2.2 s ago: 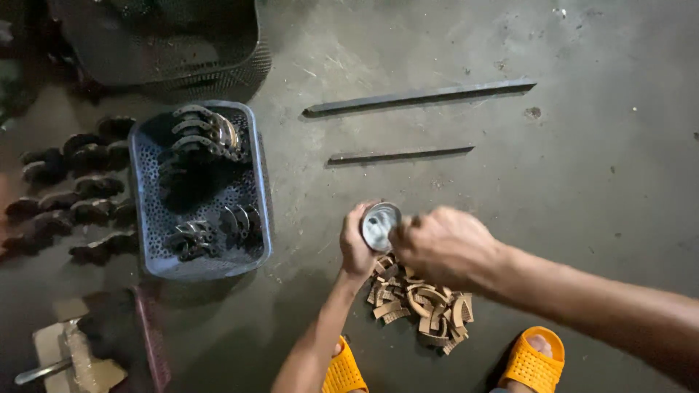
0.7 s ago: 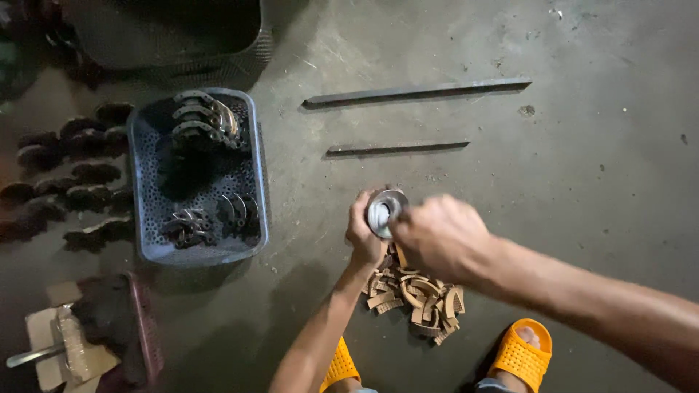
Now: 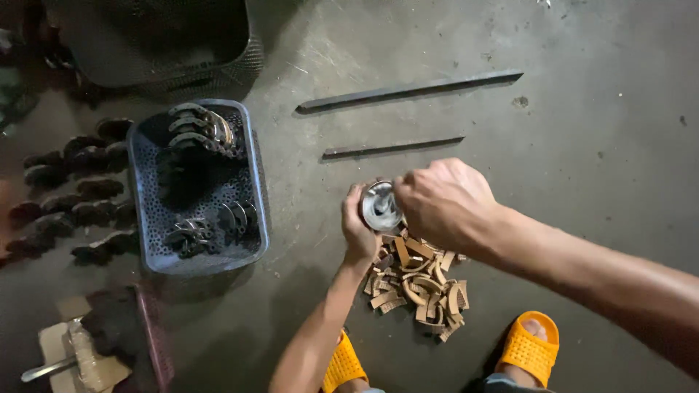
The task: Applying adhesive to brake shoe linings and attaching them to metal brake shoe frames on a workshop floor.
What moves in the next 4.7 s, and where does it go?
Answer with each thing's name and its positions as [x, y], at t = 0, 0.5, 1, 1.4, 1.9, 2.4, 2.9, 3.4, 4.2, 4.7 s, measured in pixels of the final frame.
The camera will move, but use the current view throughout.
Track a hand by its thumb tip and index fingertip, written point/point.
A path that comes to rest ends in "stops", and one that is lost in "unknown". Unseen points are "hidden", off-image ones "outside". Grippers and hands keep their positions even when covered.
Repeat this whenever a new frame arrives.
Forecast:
thin metal spatula with dark handle: [393, 192] [388, 202] [386, 200] [406, 194] [403, 207] [396, 193] [400, 198] [391, 216] [393, 214] [398, 217]
right hand: [412, 221]/[418, 220] [412, 219]/[416, 215] [406, 218]/[415, 216] [416, 209]/[423, 199] [419, 226]/[409, 211] [406, 212]/[409, 211] [415, 210]/[420, 200] [406, 213]/[412, 204] [414, 219]/[413, 206] [406, 218]/[409, 224]

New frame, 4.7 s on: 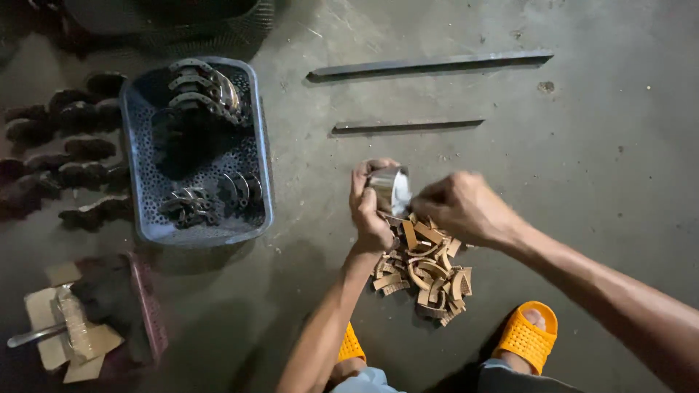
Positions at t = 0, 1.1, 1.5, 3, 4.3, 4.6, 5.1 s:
thin metal spatula with dark handle: [413, 205] [413, 205] [402, 188] [401, 220] [411, 185] [402, 189] [401, 192]
left hand: [372, 185]/[390, 166] [367, 178]/[397, 173] [364, 185]/[389, 179] [371, 181]/[397, 179] [368, 180]/[383, 170] [365, 180]/[390, 174] [363, 182]/[387, 178]
right hand: [422, 208]/[424, 214] [422, 215]/[433, 209] [417, 216]/[426, 215] [416, 214]/[428, 219] [417, 213]/[425, 214] [413, 213]/[424, 213] [414, 222]/[417, 217]

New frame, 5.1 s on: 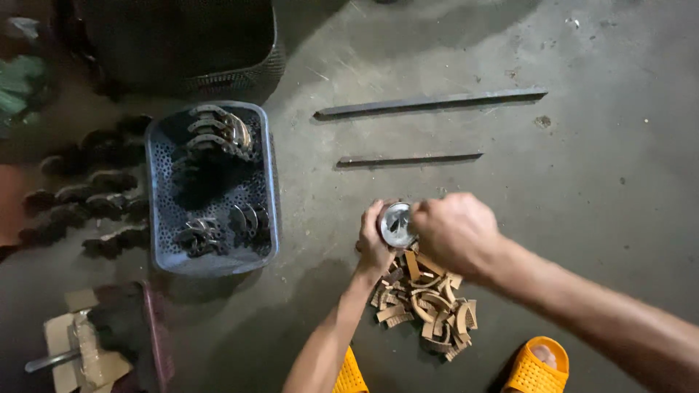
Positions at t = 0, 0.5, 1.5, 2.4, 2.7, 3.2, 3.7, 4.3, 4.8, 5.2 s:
small metal cup of gray adhesive: [396, 224] [394, 222] [383, 223] [387, 215] [378, 214] stops
thin metal spatula with dark handle: [408, 215] [409, 213] [410, 214] [410, 218] [405, 220] [401, 222] [399, 220] [401, 219] [425, 212] [444, 256]
curved metal brake shoe: hidden hidden hidden hidden hidden hidden hidden hidden [313, 258] [410, 239]
left hand: [373, 207]/[396, 203] [369, 206]/[391, 203] [362, 206]/[391, 215] [401, 236]/[368, 193] [390, 244]/[358, 208] [251, 260]/[241, 252] [235, 266]/[231, 256] [218, 254]/[216, 262] [321, 263]/[327, 258] [424, 284]/[417, 264]
right hand: [422, 244]/[425, 239] [419, 238]/[426, 236] [434, 232]/[427, 217] [421, 224]/[415, 218] [414, 230]/[411, 224] [411, 229]/[411, 223] [409, 226]/[409, 224] [412, 223]/[409, 224] [440, 220]/[431, 219] [467, 262]/[453, 237]

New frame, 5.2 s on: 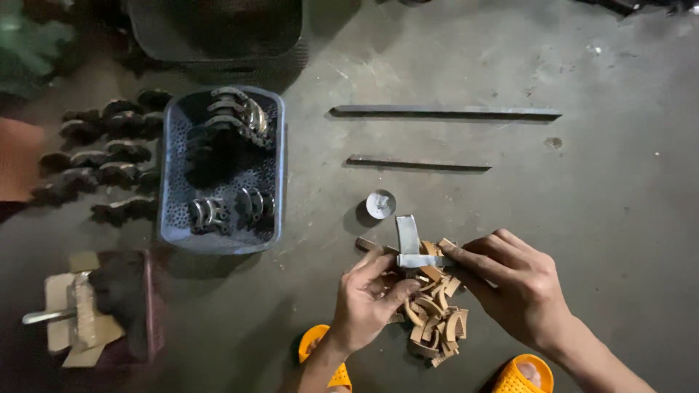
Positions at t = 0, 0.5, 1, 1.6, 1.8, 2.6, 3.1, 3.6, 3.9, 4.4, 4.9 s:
thin metal spatula with dark handle: [437, 261] [428, 275] [440, 279] [453, 272] [459, 267] [468, 246] [481, 249] [502, 217] [496, 194] [466, 233] [478, 236]
curved metal brake shoe: [408, 241] [411, 250] [403, 252] [424, 269] [431, 279] [428, 223] [480, 74] [545, 123] stops
left hand: [413, 284]/[409, 263] [412, 291]/[410, 271] [410, 292]/[407, 274] [419, 308]/[409, 287] [420, 314]/[411, 295] [395, 250]/[396, 236] [467, 102]/[459, 95] [448, 170]/[443, 166] [315, 255]/[306, 253] [395, 295]/[401, 278] [446, 313]/[471, 283]
right hand: [457, 270]/[449, 245] [454, 277]/[445, 260] [461, 289]/[456, 275] [468, 279]/[462, 266] [472, 271]/[467, 261] [475, 261]/[468, 253] [484, 262]/[478, 260] [500, 231]/[498, 230] [503, 216]/[501, 219] [480, 245]/[475, 238] [489, 247]/[484, 238]

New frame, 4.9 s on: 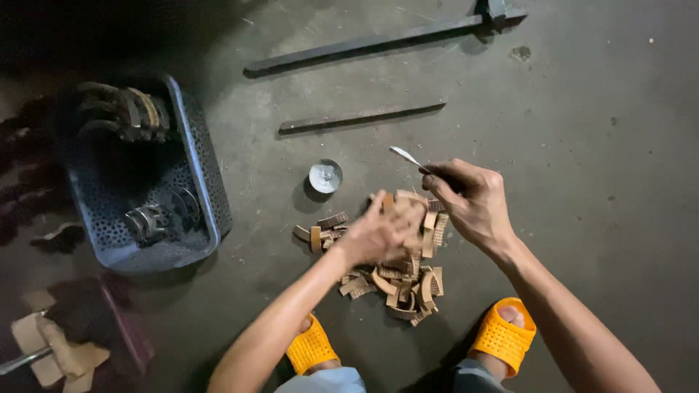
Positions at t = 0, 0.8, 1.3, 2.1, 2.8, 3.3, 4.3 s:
thin metal spatula with dark handle: [421, 166] [434, 170] [438, 160] [395, 209] [406, 202] [389, 203] [406, 209]
curved tan brake lining: hidden hidden hidden [373, 197] [375, 209] [378, 251] [371, 203]
pile of tan brake linings: [388, 257] [381, 226] [373, 214] [387, 242] stops
left hand: [407, 256]/[430, 221] [433, 246]/[438, 233] [398, 217]/[407, 205] [373, 228]/[353, 215] [379, 233]/[355, 236] [366, 228]/[379, 209] [368, 232]/[354, 223]
right hand: [432, 177]/[428, 168] [442, 181]/[441, 173] [445, 174]/[442, 167] [408, 219]/[401, 224] [417, 218]/[415, 212] [417, 211]/[408, 196] [415, 225]/[408, 224]

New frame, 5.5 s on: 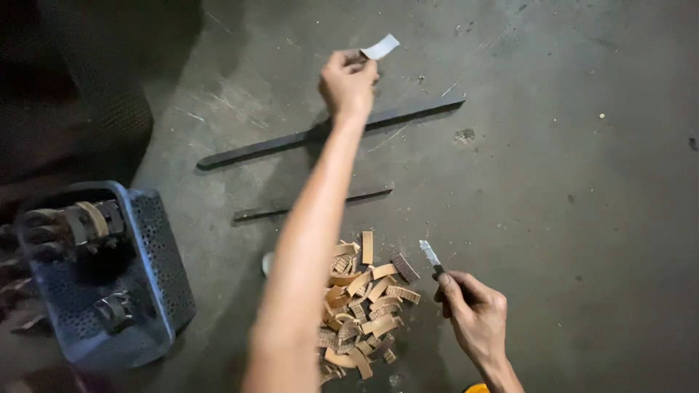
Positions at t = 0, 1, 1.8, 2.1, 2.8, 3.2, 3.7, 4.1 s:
thin metal spatula with dark handle: [437, 265] [415, 283] [421, 281] [426, 277] [424, 276] [423, 291] [376, 318] [360, 323]
curved tan brake lining: hidden hidden hidden hidden hidden [390, 355] [332, 301] [343, 324]
pile of tan brake linings: [358, 309] [358, 309] [363, 332] [359, 334] [371, 310] [361, 339] stops
left hand: [372, 63]/[361, 57] [356, 354]/[343, 330] [392, 313]/[404, 291] [398, 304]/[397, 281] [388, 378]/[398, 369] [377, 355]/[384, 342] [325, 326]/[318, 307] [341, 352]/[321, 342]
right hand: [445, 278]/[440, 278] [426, 297]/[428, 284] [431, 296]/[432, 288] [436, 294]/[437, 285] [438, 295]/[435, 285] [429, 300]/[431, 286] [389, 335]/[385, 319] [374, 335]/[374, 337]

